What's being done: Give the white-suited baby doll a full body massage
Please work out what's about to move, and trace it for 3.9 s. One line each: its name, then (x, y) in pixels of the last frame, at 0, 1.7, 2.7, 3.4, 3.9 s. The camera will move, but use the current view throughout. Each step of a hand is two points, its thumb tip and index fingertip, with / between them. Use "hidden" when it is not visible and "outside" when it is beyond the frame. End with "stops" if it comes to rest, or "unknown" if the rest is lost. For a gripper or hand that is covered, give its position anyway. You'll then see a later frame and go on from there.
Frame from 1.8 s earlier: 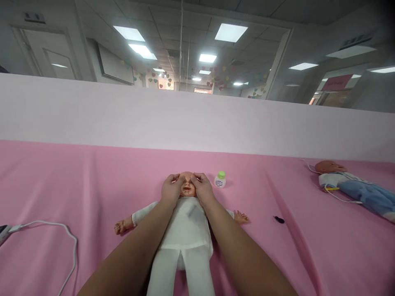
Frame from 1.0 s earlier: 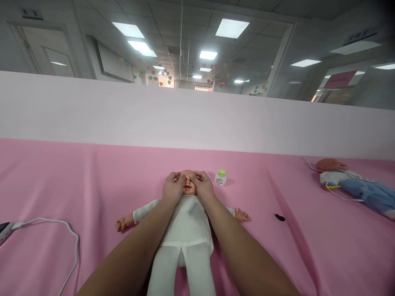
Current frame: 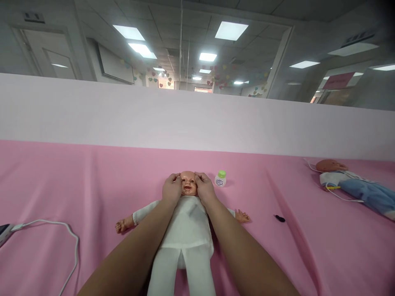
left hand: (179, 178)/(182, 176) (185, 186)/(180, 177) (187, 189)/(179, 176) (187, 186)/(179, 176) (181, 182)/(180, 177)
right hand: (194, 176)/(193, 174) (190, 190)/(194, 174) (188, 192)/(195, 174) (190, 189)/(195, 173) (193, 187)/(195, 174)

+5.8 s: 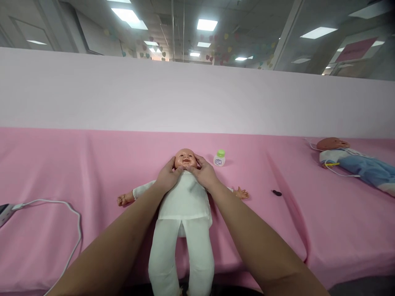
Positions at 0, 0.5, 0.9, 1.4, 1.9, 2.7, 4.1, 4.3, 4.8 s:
left hand: (183, 166)/(174, 156) (176, 162)/(175, 157) (212, 154)/(213, 158) (216, 147)/(223, 158) (216, 152)/(224, 158) (152, 165)/(170, 165) (148, 163)/(172, 159) (149, 163)/(173, 160) (151, 163)/(177, 161)
right hand: (187, 167)/(193, 154) (196, 162)/(194, 156) (224, 159)/(220, 147) (215, 163)/(214, 149) (217, 160)/(215, 149) (152, 220)/(153, 188) (139, 243)/(155, 194) (141, 230)/(153, 186) (135, 253)/(154, 194)

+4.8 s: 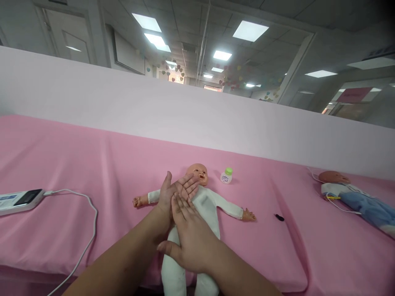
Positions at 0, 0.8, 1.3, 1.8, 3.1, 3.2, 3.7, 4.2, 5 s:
baby doll in white suit: (194, 220) (193, 214) stops
left hand: (171, 170)/(191, 172) (195, 193)/(198, 186) (185, 219)/(198, 212) (184, 220)/(196, 212) (185, 198)/(187, 187) (186, 198)/(188, 187) (185, 199)/(188, 187) (186, 232)/(198, 211) (188, 199)/(188, 187)
right hand: (156, 248)/(172, 199) (205, 236)/(197, 214) (196, 254)/(193, 208) (203, 212)/(206, 190) (205, 229)/(194, 213) (204, 240)/(189, 227) (200, 213)/(200, 189) (207, 210)/(204, 193) (209, 213)/(205, 192)

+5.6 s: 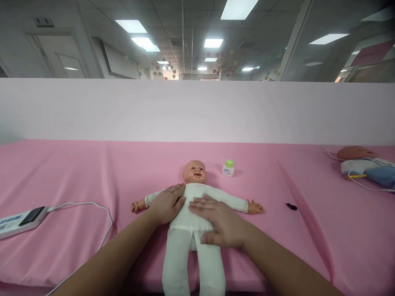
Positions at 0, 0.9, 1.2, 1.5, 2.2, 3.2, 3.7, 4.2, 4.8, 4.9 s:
left hand: (185, 198)/(185, 185) (196, 240)/(207, 212) (204, 233)/(209, 203) (195, 214)/(193, 187) (188, 200)/(187, 184) (146, 198)/(143, 193) (147, 190)/(143, 190) (143, 187)/(143, 191) stops
right hand: (198, 249)/(186, 209) (202, 216)/(208, 187) (203, 220)/(207, 188) (202, 217)/(208, 187) (194, 219)/(191, 194) (249, 209)/(245, 201) (242, 190)/(245, 181) (238, 187)/(240, 187) (242, 186)/(239, 185) (240, 188)/(241, 188)

